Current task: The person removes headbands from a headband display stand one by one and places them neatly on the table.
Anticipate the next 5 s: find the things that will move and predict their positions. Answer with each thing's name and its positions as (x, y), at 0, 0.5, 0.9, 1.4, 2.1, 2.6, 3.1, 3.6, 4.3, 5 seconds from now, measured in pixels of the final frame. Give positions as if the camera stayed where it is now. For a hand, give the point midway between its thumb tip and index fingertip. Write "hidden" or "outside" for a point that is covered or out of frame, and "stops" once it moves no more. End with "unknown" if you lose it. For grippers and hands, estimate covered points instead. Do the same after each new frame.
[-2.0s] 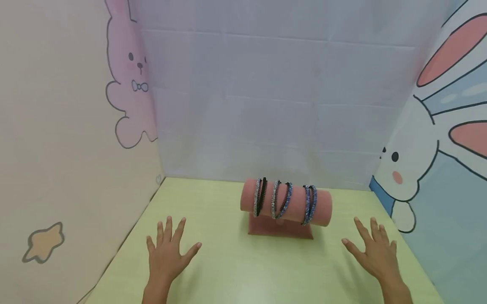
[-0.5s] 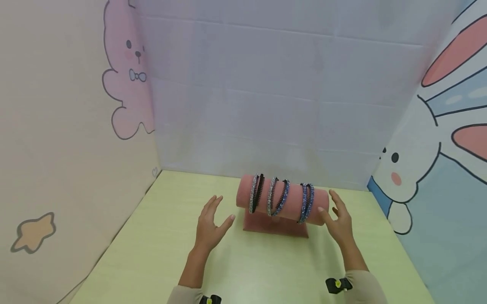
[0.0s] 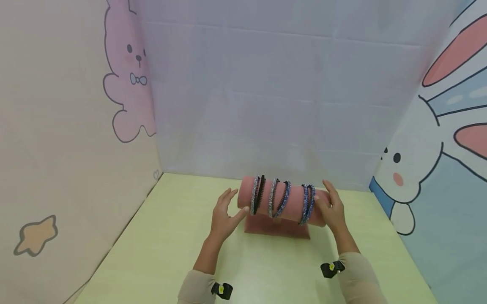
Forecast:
silver rhinestone headband: (254, 196) (254, 196) (254, 196) (254, 196) (254, 194) (253, 194) (251, 193) (249, 193) (247, 193) (243, 192)
left hand: (241, 199) (248, 196) (251, 192) (257, 187) (258, 191) (256, 192) (254, 191) (251, 191) (248, 191) (245, 192)

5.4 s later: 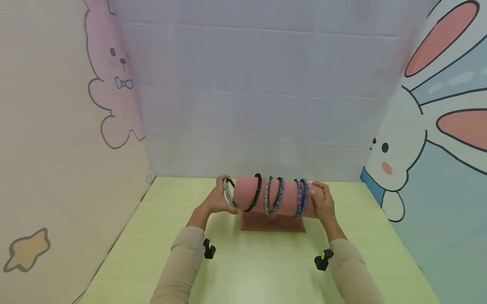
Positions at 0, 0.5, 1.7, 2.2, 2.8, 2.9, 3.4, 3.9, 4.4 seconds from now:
silver rhinestone headband: (229, 193) (224, 197) (200, 223) (185, 225) (168, 222) (165, 222) (156, 220) (148, 221) (149, 228)
left hand: (232, 193) (226, 196) (200, 219) (185, 221) (166, 223) (164, 223) (154, 221) (148, 225) (148, 232)

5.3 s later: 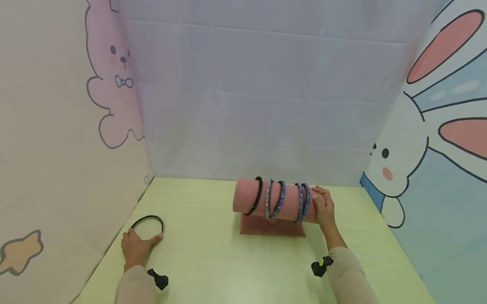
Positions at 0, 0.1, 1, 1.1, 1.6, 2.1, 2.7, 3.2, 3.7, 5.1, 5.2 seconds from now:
left hand: (145, 233) (144, 234) (156, 218) (159, 217) (176, 214) (192, 210) (214, 205) (231, 200) (245, 193) (259, 192) (259, 193)

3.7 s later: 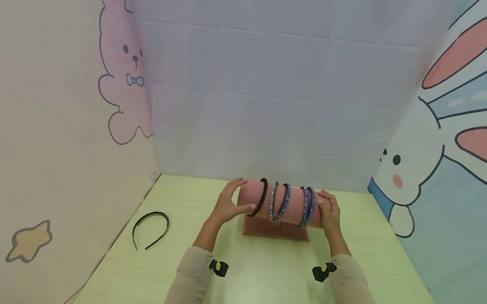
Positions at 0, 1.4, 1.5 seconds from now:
left hand: (249, 194) (263, 193) (263, 194)

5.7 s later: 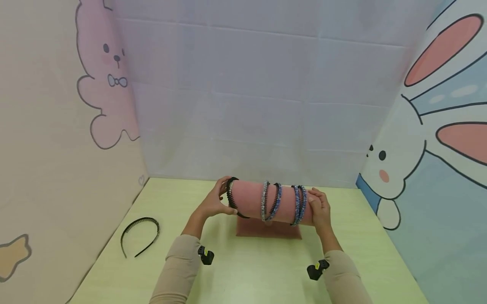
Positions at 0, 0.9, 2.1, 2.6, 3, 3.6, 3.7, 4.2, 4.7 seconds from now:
black toothed headband: (233, 197) (223, 203) (208, 232) (195, 241) (184, 241) (176, 237) (177, 236) (181, 227) (181, 225)
left hand: (233, 193) (220, 201) (202, 223) (194, 231) (182, 232) (175, 227) (176, 226) (180, 218) (181, 216)

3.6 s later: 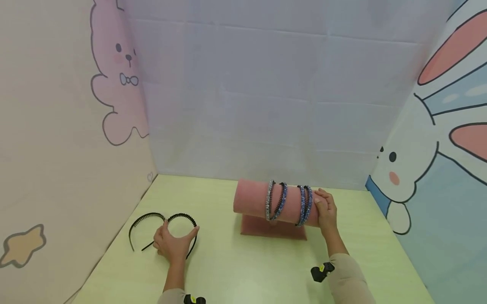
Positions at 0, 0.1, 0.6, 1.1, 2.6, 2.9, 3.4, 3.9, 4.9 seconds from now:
black toothed headband: (181, 232) (182, 232) (186, 223) (187, 221) (176, 222) stops
left hand: (181, 223) (182, 222) (186, 214) (187, 213) (179, 210) (181, 218) (186, 222) (209, 215) (245, 199)

